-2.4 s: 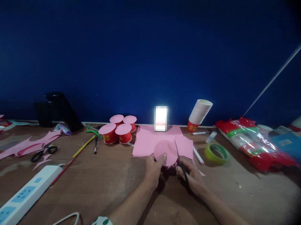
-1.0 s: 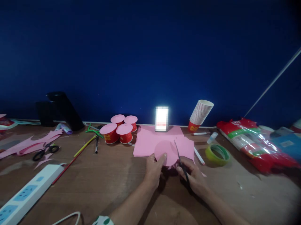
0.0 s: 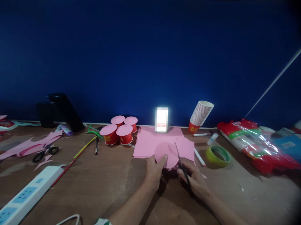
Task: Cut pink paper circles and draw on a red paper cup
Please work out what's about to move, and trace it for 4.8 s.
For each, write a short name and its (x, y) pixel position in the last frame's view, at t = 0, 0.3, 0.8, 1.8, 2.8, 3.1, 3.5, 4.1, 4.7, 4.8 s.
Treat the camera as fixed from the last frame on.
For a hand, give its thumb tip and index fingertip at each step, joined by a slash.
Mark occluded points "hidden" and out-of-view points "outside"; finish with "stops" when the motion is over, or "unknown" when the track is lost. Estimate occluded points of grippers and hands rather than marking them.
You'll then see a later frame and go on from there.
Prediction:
right hand: (177, 170)/(178, 172) (177, 169)/(177, 171) (177, 169)/(175, 169) (178, 168)/(177, 171) (178, 169)/(175, 168) stops

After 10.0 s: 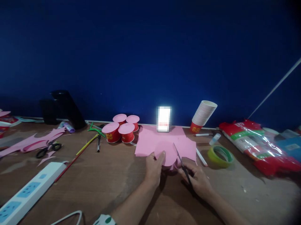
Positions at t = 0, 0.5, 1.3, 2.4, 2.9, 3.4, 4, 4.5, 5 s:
black-handled scissors: (182, 164) (185, 161) (185, 159) (186, 139) (189, 144) (192, 139) (191, 135) (195, 143) (188, 152)
pink paper circle: (166, 153) (166, 154) (162, 150) (153, 145) (153, 144) (154, 143) (154, 143) hidden hidden
angular pink paper piece: (188, 148) (188, 148) (188, 148) (188, 148) (188, 148) (186, 147) (180, 145) (183, 158) (174, 151)
left hand: (165, 151)/(165, 153) (165, 151)/(165, 152) (161, 148)/(156, 144) (155, 149)/(153, 141) (151, 148)/(149, 139) (153, 148)/(153, 140) (157, 150)/(155, 142) (161, 146)/(171, 148) (165, 147)/(161, 150)
right hand: (179, 169)/(177, 169) (181, 166)/(178, 161) (183, 165)/(184, 155) (188, 145)/(188, 142) (193, 150)/(191, 146) (193, 139)/(194, 137) (186, 139)/(187, 132) (188, 148)/(190, 141) (181, 156)/(183, 148)

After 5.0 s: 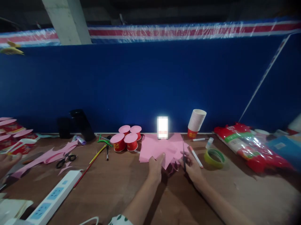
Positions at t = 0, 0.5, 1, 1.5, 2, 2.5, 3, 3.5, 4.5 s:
black-handled scissors: (184, 155) (179, 164) (177, 163) (177, 164) (177, 164) (178, 163) stops
right hand: (178, 159)/(180, 153) (175, 170)/(173, 163) (174, 171)/(171, 165) (174, 171)/(172, 165) (174, 170)/(171, 166) (175, 170)/(173, 165) (177, 169)/(174, 165) (177, 170)/(175, 169) (177, 170)/(175, 166)

